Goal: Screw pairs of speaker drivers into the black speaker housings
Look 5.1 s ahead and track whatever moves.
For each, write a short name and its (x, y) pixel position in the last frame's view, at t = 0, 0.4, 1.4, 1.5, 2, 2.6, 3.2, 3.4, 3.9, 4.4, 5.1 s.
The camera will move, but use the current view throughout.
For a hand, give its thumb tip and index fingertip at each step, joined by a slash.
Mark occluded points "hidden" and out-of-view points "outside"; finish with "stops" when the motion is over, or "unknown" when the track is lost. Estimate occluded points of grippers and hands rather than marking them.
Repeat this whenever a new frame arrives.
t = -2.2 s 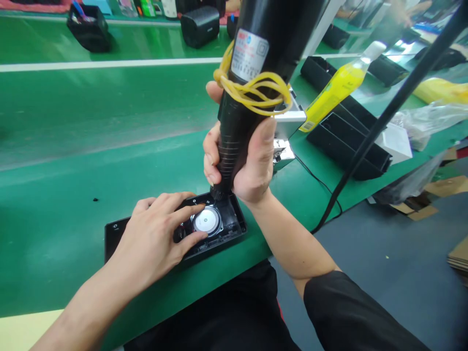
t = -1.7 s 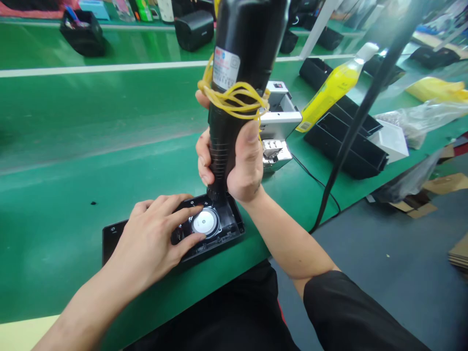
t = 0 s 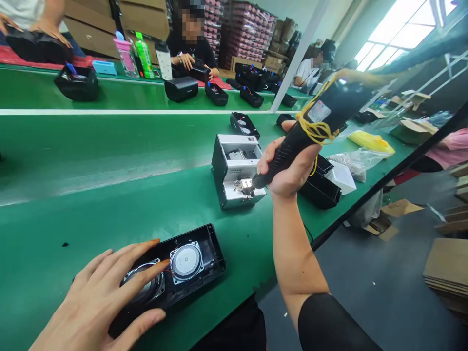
black electric screwdriver with yellow bands: (307, 132) (316, 138) (106, 192) (109, 189) (121, 187) (120, 199) (128, 198) (132, 193) (329, 124) (313, 140) (243, 164)
left hand: (154, 301)/(164, 265) (153, 300)/(166, 269) (188, 270)/(161, 251) (188, 270)/(161, 252) (187, 270)/(159, 254) (188, 270)/(159, 255) (185, 269)/(158, 254) (184, 271)/(159, 253) (181, 264)/(169, 244) (150, 278)/(150, 249) (151, 290)/(158, 263)
right hand: (320, 138)/(284, 129) (337, 150)/(285, 132) (105, 213)/(95, 174) (113, 206)/(97, 174) (130, 199)/(103, 180) (129, 214)/(106, 204) (131, 229)/(111, 209) (142, 217)/(114, 187) (348, 129)/(299, 123) (330, 151)/(280, 148) unknown

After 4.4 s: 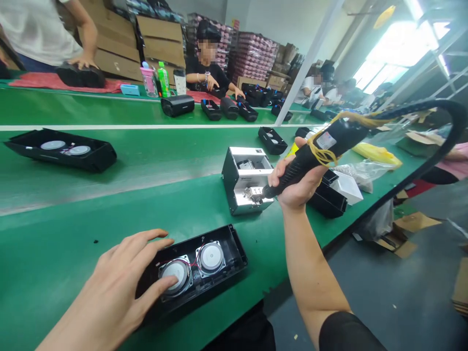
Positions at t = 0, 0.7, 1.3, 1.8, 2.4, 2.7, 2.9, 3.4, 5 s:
black electric screwdriver with yellow bands: (316, 153) (268, 170) (194, 178) (184, 186) (172, 196) (168, 198) (165, 204) (307, 153) hidden
left hand: (172, 273)/(171, 246) (170, 286)/(176, 262) (175, 286)/(179, 260) (175, 285)/(178, 261) (174, 284)/(177, 261) (174, 284)/(178, 261) (173, 284)/(178, 262) (165, 268)/(166, 266) (159, 285)/(156, 249)
right hand: (331, 162)/(288, 159) (319, 122)/(239, 131) (216, 191)/(182, 210) (189, 194)/(172, 207) (177, 219)/(164, 216) (180, 226)/(159, 223) (175, 231)/(162, 230) (333, 162)/(269, 132) unknown

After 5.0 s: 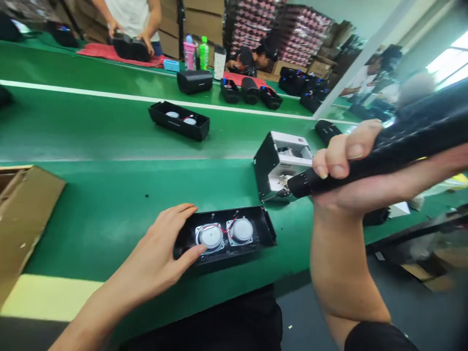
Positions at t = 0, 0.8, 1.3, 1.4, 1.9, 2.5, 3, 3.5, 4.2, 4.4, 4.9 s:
black electric screwdriver with yellow bands: hidden (199, 131) (189, 147) (189, 149) (185, 154) (195, 157) (188, 155) (176, 160) (455, 126) (394, 133) (383, 138)
left hand: (198, 241)/(195, 212) (206, 245)/(195, 218) (204, 242)/(192, 224) (204, 242)/(193, 224) (203, 241)/(194, 222) (201, 241)/(191, 222) (200, 240)/(190, 221) (196, 239)/(191, 214) (195, 236)/(184, 217) (191, 233)/(182, 217) (192, 236)/(183, 210)

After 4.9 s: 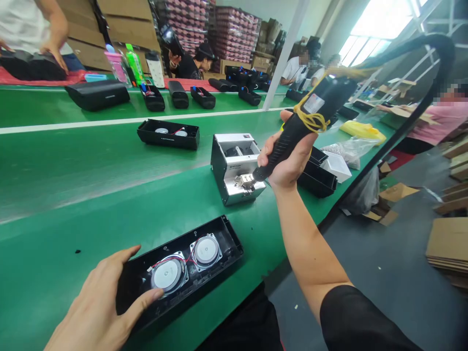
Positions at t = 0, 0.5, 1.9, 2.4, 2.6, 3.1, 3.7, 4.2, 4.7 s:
black electric screwdriver with yellow bands: (301, 125) (301, 122) (306, 123) (310, 125) (311, 127) (332, 158) (266, 224) (263, 220) (249, 251)
left hand: (149, 280)/(135, 250) (145, 273)/(147, 251) (183, 265)/(185, 245) (183, 264)/(187, 247) (188, 270)/(190, 244) (194, 275)/(205, 249) (198, 282)/(206, 252) (198, 283)/(205, 253) (201, 281)/(206, 253)
right hand: (326, 131)/(281, 119) (319, 129)/(280, 121) (328, 127)/(287, 126) (332, 130)/(288, 124) (333, 132)/(289, 121) (400, 135)/(325, 116) (309, 228)/(248, 232) (292, 234)/(248, 238) (268, 271)/(225, 243)

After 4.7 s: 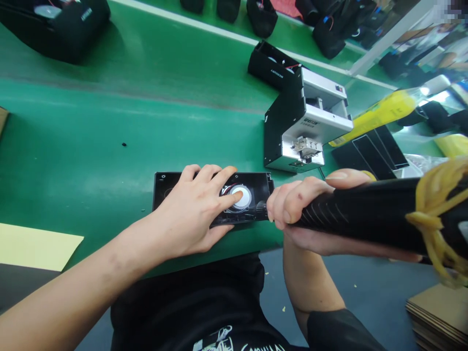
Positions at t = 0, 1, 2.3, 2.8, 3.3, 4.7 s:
black electric screwdriver with yellow bands: (402, 213) outside hidden hidden (321, 202) hidden
left hand: (228, 219)/(238, 199) (222, 212)/(237, 195) (215, 222)/(234, 196) (218, 221)/(233, 197) (218, 222)/(234, 197) (213, 216)/(234, 196)

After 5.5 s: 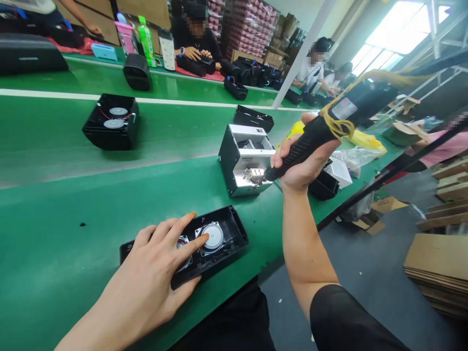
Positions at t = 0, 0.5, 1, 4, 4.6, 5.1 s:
black electric screwdriver with yellow bands: (325, 129) (349, 193) hidden (206, 281) (210, 289) (370, 132)
left hand: (191, 265)/(207, 237) (172, 281)/(181, 250) (176, 280)/(183, 251) (178, 282)/(183, 249) (176, 284)/(182, 253) (170, 277)/(181, 249)
right hand: (347, 137)/(298, 132) (456, 158)/(390, 135) unknown

